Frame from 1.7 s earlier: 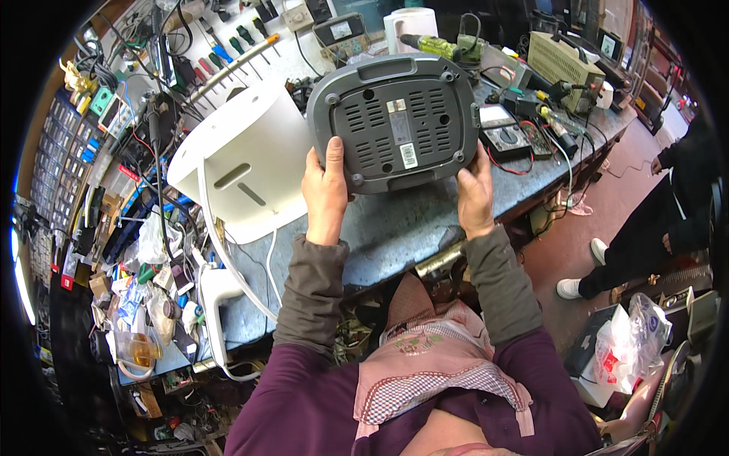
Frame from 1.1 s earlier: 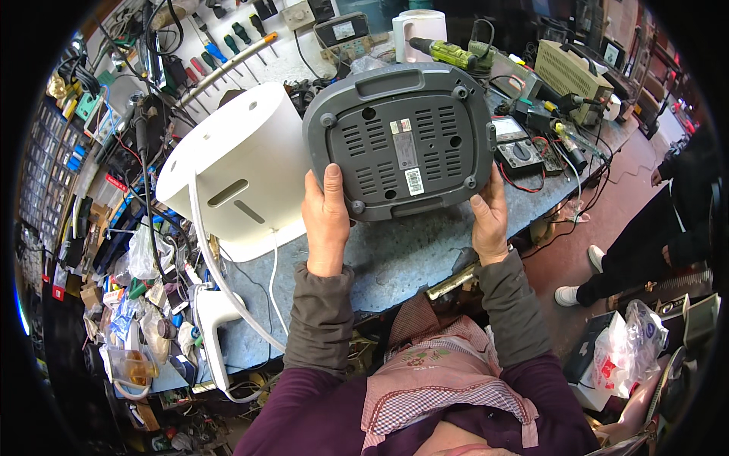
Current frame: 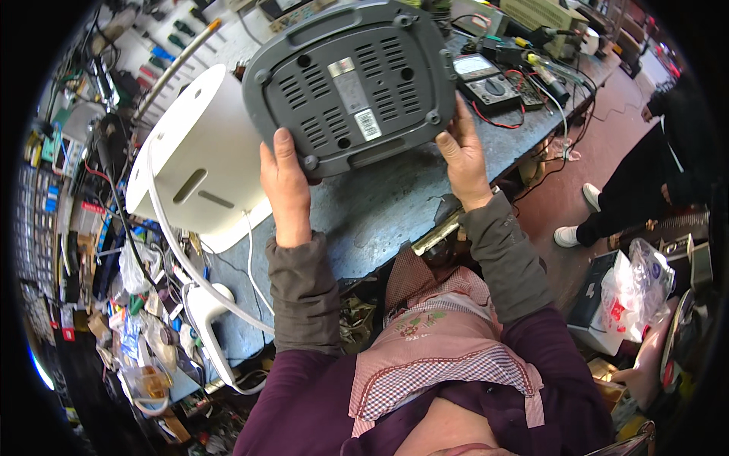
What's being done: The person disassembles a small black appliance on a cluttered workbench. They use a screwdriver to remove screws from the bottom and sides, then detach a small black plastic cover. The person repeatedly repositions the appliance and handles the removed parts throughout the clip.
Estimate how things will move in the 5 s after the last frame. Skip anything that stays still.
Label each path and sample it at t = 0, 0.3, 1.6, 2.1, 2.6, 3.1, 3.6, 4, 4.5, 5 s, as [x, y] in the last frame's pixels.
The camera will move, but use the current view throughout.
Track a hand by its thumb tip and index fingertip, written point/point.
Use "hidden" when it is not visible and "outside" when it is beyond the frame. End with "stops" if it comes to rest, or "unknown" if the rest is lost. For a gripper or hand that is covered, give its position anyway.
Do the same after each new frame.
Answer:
dark gray rice cooker: [349, 91] [345, 92] [391, 98] [401, 91] [399, 90] [394, 95] [399, 98] [399, 100] [395, 109] [360, 124]
white garment steamer handle: [203, 319] [203, 319] [203, 319] [203, 319] [204, 314] [150, 259] [158, 247] [163, 240] [166, 237] [171, 251]
left hand: [275, 131]/[289, 133] [273, 132]/[278, 124] [388, 201]/[326, 176] [211, 318]/[193, 322] [221, 342]/[214, 348] [163, 281]/[166, 292] [170, 258]/[162, 262] [184, 249]/[183, 251] [185, 243]/[187, 245] [174, 245]/[169, 239]
right hand: [434, 134]/[449, 91] [433, 137]/[444, 95] [483, 116]/[479, 102] [483, 124]/[481, 106] [485, 118]/[478, 109] [485, 116]/[474, 107] [496, 113]/[481, 103] [490, 123]/[480, 112] [491, 121]/[478, 112] [475, 121]/[459, 117]

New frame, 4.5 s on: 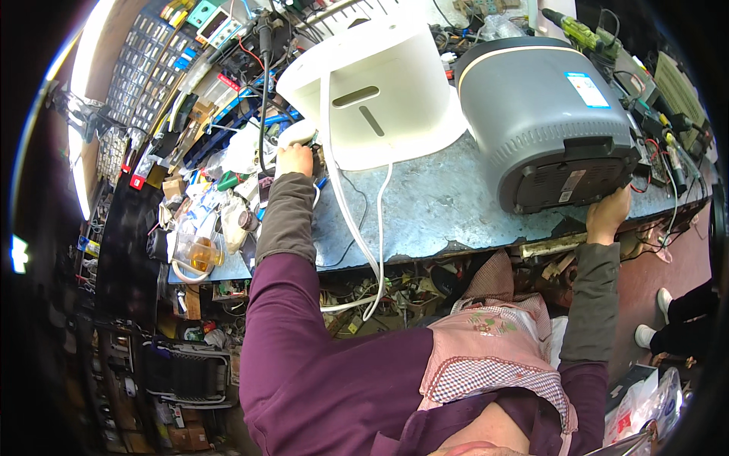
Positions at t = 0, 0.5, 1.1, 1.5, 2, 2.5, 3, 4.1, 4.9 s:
dark gray rice cooker: [547, 125] [517, 122] [538, 127] [544, 126] [554, 132] [554, 132] [558, 132] [559, 132] [557, 125]
white garment steamer handle: [292, 137] [291, 151] [293, 160] stops
black and yellow screwdriver: hidden hidden [230, 131] [219, 125] [522, 268] [639, 292] [635, 290] [621, 265] [615, 267]
left hand: [306, 151]/[305, 155] [291, 150]/[288, 143] [262, 137]/[256, 139] [196, 189]/[201, 195] [405, 231]/[404, 228] [543, 129]/[532, 70] [549, 155]/[548, 83] [546, 153]/[548, 84] [545, 162]/[552, 92]
right hand: [619, 176]/[612, 162] [609, 168]/[598, 158] [617, 172]/[607, 158] [610, 173]/[608, 159] [567, 323]/[603, 264] [640, 345]/[654, 346] [638, 338]/[651, 342] [615, 309]/[630, 309] [611, 311]/[630, 309]

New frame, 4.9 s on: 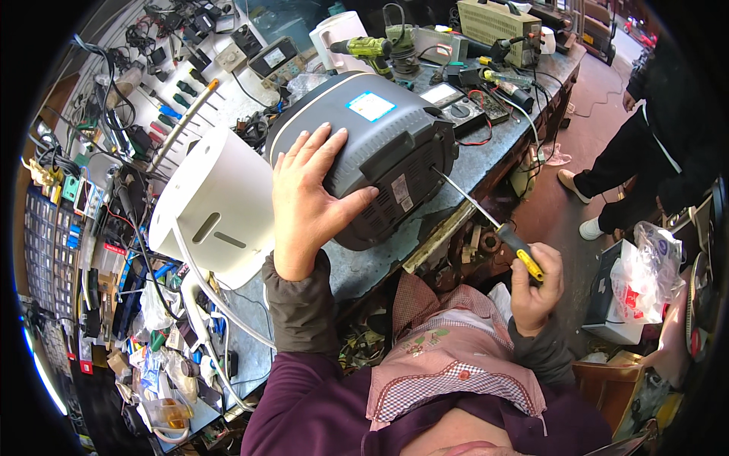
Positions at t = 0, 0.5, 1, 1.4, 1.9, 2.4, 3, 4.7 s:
dark gray rice cooker: [364, 154] [364, 155] [362, 156] [346, 144] [334, 133] stops
black and yellow screwdriver: [496, 223] [495, 224] [492, 210] [514, 203] [505, 197] [483, 180] [435, 154] [452, 129]
left hand: [368, 194]/[342, 132] [368, 193]/[343, 132] [339, 173]/[319, 120] [295, 128]/[294, 91] [282, 111]/[289, 83] [282, 121]/[290, 87] [286, 119]/[293, 84] [295, 110]/[298, 81]
right hand: [519, 258]/[534, 244] [517, 257]/[527, 244] [513, 250]/[540, 231] [528, 249]/[590, 240] [507, 243]/[568, 229] [477, 220]/[528, 206] [446, 182]/[454, 163] [396, 121]/[402, 103]

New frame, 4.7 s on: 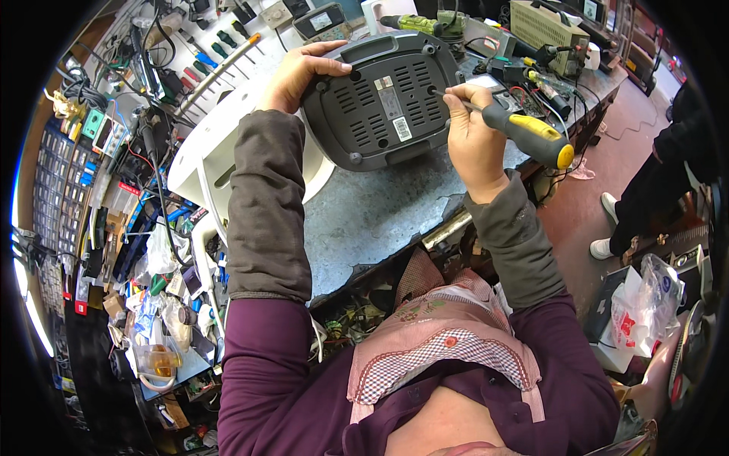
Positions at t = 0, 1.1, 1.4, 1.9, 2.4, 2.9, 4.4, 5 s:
black and yellow screwdriver: [496, 116] [479, 110] [477, 115] [481, 110] [489, 117] [525, 134] [439, 175] [460, 172]
left hand: [344, 70]/[349, 44] [337, 67]/[342, 45] [336, 68]/[339, 46] [337, 69]/[341, 45] [337, 65]/[340, 46] [336, 67]/[340, 44] [348, 65]/[345, 42] [359, 62]/[351, 42]
right hand: [444, 98]/[452, 82] [436, 89]/[449, 81] [436, 90]/[447, 82] [435, 92]/[447, 80] [443, 94]/[452, 85] [473, 105]/[482, 96] [427, 229]/[462, 176] [468, 225]/[482, 170]

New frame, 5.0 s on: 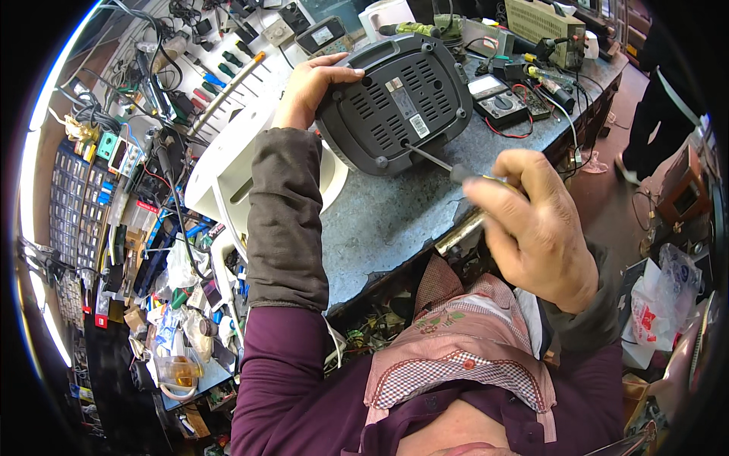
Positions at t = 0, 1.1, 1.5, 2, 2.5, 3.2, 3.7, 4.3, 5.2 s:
dark gray rice cooker: [395, 104] [395, 100] [384, 102] [415, 125] [421, 127] [410, 121] [404, 117] [388, 115] [387, 116]
black and yellow screwdriver: [460, 174] [465, 172] [453, 174] [497, 233] [494, 236] [506, 236] [511, 235] stops
left hand: [358, 75]/[349, 56] [353, 72]/[347, 56] [337, 73]/[338, 58] [389, 122]/[369, 83] [422, 130]/[390, 92] [414, 120]/[398, 95] [419, 123]/[400, 98] [432, 124]/[410, 100] [432, 123]/[409, 98]
right hand: [473, 226]/[480, 170] [410, 154]/[414, 138] [416, 219]/[472, 149] [499, 257]/[522, 237] [510, 268]/[522, 259] [536, 265]/[548, 238] [537, 261]/[551, 234] [552, 257]/[560, 232] [549, 262]/[556, 237]

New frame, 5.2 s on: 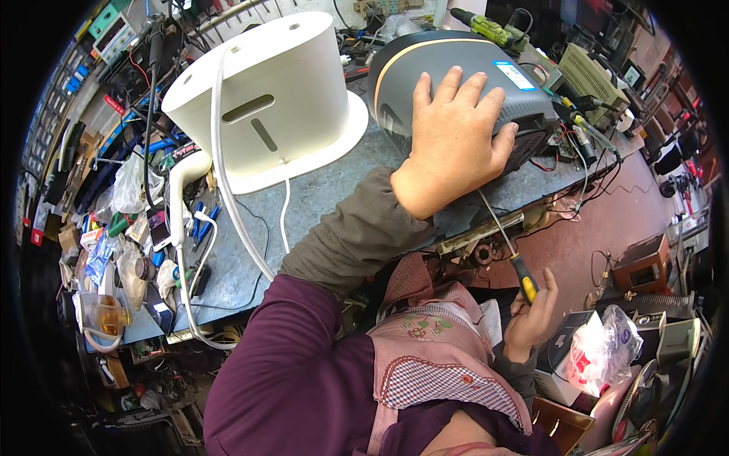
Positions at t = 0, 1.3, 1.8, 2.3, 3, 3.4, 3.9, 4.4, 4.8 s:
dark gray rice cooker: [465, 96] [465, 116] [466, 114] [465, 114] [467, 115] [468, 116] [467, 116] [468, 117] [495, 121]
black and yellow screwdriver: [513, 254] [501, 254] [499, 256] [499, 251] [503, 249] [502, 252] [507, 252] [505, 252] [521, 271]
left hand: [509, 127]/[497, 92] [452, 70]/[451, 74] [453, 78]/[449, 74] [455, 85]/[452, 75] [461, 87]/[457, 76] [463, 88]/[457, 77] [464, 88]/[460, 76] [462, 89]/[459, 76] [496, 162]/[497, 163]
right hand: [537, 292]/[547, 271] [522, 293]/[537, 270] [529, 290]/[529, 270] [522, 292]/[530, 269] [520, 290]/[533, 266] [513, 297]/[538, 268] [535, 293]/[538, 270] [519, 290]/[526, 277] [536, 310]/[543, 299]

